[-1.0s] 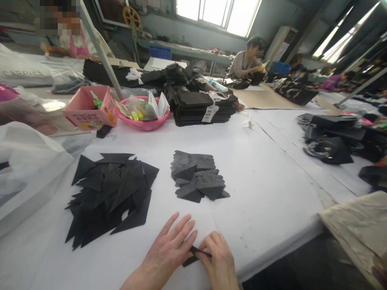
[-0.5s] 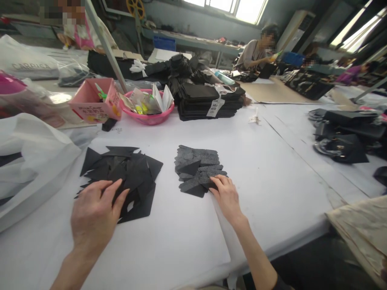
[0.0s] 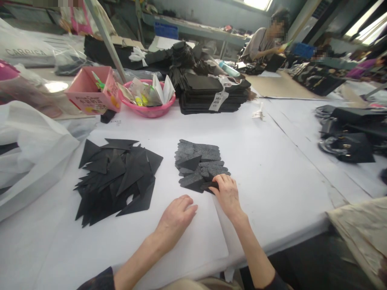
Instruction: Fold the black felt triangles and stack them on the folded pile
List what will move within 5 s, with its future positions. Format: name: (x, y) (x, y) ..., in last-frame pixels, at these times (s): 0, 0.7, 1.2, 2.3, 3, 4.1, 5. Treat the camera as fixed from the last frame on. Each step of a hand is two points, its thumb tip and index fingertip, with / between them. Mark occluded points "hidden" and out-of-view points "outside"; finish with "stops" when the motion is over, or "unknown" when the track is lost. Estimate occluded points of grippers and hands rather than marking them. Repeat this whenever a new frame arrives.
black felt triangle: (211, 184) (213, 186) (213, 187) (213, 183) (247, 177) (195, 233) (192, 237)
left hand: (192, 210)/(196, 209) (209, 197)/(203, 191) (211, 196)/(207, 187) (210, 198)/(214, 196) (207, 201)/(214, 192) (188, 224)/(187, 229) (188, 224)/(191, 219)
right hand: (212, 185)/(213, 183) (215, 192)/(216, 180) (214, 192)/(217, 180) (218, 186)/(214, 182) (259, 180)/(247, 176) (200, 230)/(201, 222) (197, 229)/(194, 225)

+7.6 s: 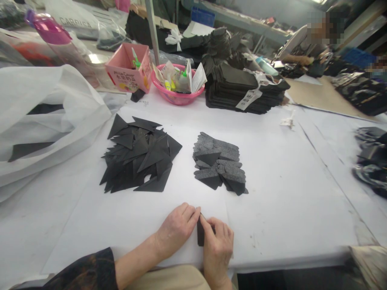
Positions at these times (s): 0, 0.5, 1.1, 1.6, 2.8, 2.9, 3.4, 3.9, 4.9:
black felt triangle: (201, 230) (201, 231) (195, 226) (198, 228) (202, 230) (201, 231) (199, 224) (201, 220) (201, 218)
left hand: (194, 216)/(201, 208) (190, 220)/(198, 209) (189, 219)/(197, 210) (187, 220)/(197, 211) (193, 228)/(203, 220) (193, 228)/(203, 221) (194, 224)/(203, 217) (191, 221)/(203, 215) (195, 227)/(205, 221)
right hand: (206, 226)/(201, 215) (206, 225)/(202, 216) (202, 219)/(198, 211) (207, 230)/(202, 221) (212, 238)/(206, 227) (211, 239)/(206, 226) (208, 232)/(204, 220) (213, 234)/(209, 223) (216, 237)/(212, 230)

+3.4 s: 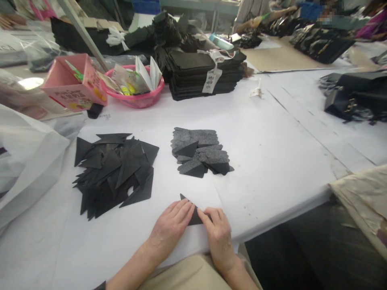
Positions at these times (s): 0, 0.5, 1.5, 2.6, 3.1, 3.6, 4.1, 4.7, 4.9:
black felt triangle: (193, 214) (193, 210) (191, 208) stops
left hand: (188, 216)/(195, 206) (184, 214)/(195, 205) (189, 218)/(199, 209) (196, 221)/(206, 213) (197, 221)/(207, 213) (198, 223)/(207, 213) (199, 225)/(207, 215) (197, 224)/(207, 217) (196, 226)/(207, 218)
right hand: (203, 218)/(197, 209) (208, 218)/(202, 210) (211, 220)/(207, 215) (214, 220)/(210, 217) (214, 220)/(210, 219) (216, 221)/(211, 218) (217, 224)/(211, 218) stops

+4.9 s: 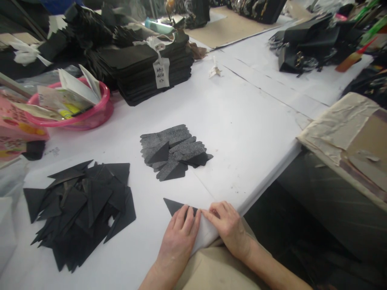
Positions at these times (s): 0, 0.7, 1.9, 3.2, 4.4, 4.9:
black felt triangle: (181, 209) (183, 211) (180, 208) (96, 193) stops
black felt triangle: hidden hidden (197, 159) (194, 158) (231, 139) (227, 149)
bunch of grey-edged felt triangles: hidden hidden (186, 151) (186, 151) (206, 151) (207, 153)
left hand: (189, 225)/(199, 212) (178, 219)/(183, 209) (174, 216)/(163, 204) (112, 214)/(120, 213) (203, 179)/(202, 169) (210, 173)/(209, 159)
right hand: (211, 214)/(203, 211) (205, 215)/(195, 208) (194, 208)/(190, 209) (197, 161)/(190, 150) (237, 133)/(236, 134) (229, 143)/(230, 145)

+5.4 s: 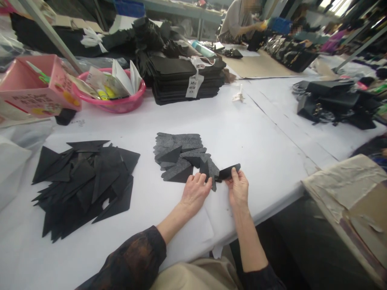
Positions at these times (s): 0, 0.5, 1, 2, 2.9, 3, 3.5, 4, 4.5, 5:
black felt triangle: (229, 172) (261, 163) (210, 217) (180, 229) (179, 232) (180, 232) (179, 233) (179, 233) (173, 227) (175, 228)
left hand: (208, 184)/(211, 179) (210, 185)/(212, 180) (207, 184)/(210, 182) (172, 216)/(170, 222) (169, 219)/(172, 216) (169, 219)/(172, 217) (168, 223)/(172, 215) (168, 222)/(172, 215) (161, 218)/(167, 209) (163, 222)/(171, 212)
right hand: (234, 168)/(234, 170) (268, 154)/(263, 159) (208, 208)/(207, 204) (179, 219)/(179, 213) (183, 222)/(175, 220) (182, 223)/(175, 219) (182, 225)/(173, 219) (183, 225)/(174, 219) (177, 219)/(170, 213) (181, 223)/(175, 218)

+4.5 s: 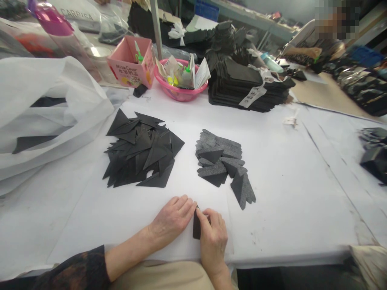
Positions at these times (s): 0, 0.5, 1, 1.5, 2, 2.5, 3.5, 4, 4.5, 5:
black felt triangle: (197, 224) (198, 226) (200, 226) (201, 225) (202, 226) (202, 227) (204, 229) stops
left hand: (191, 210)/(197, 204) (190, 215)/(199, 209) (190, 217)/(199, 209) (190, 217)/(196, 214) (191, 219)/(197, 213) (192, 221)/(200, 215) (194, 224)/(203, 217) (196, 230)/(206, 222) (196, 230)/(206, 223) (197, 237)/(210, 231)
right hand: (203, 218)/(197, 209) (207, 225)/(202, 217) (208, 229)/(203, 216) (209, 229)/(206, 216) (208, 224)/(203, 214) (207, 224)/(204, 215) (213, 238)/(210, 227) (219, 243)/(213, 236) (220, 248)/(215, 238) (220, 250)/(215, 241)

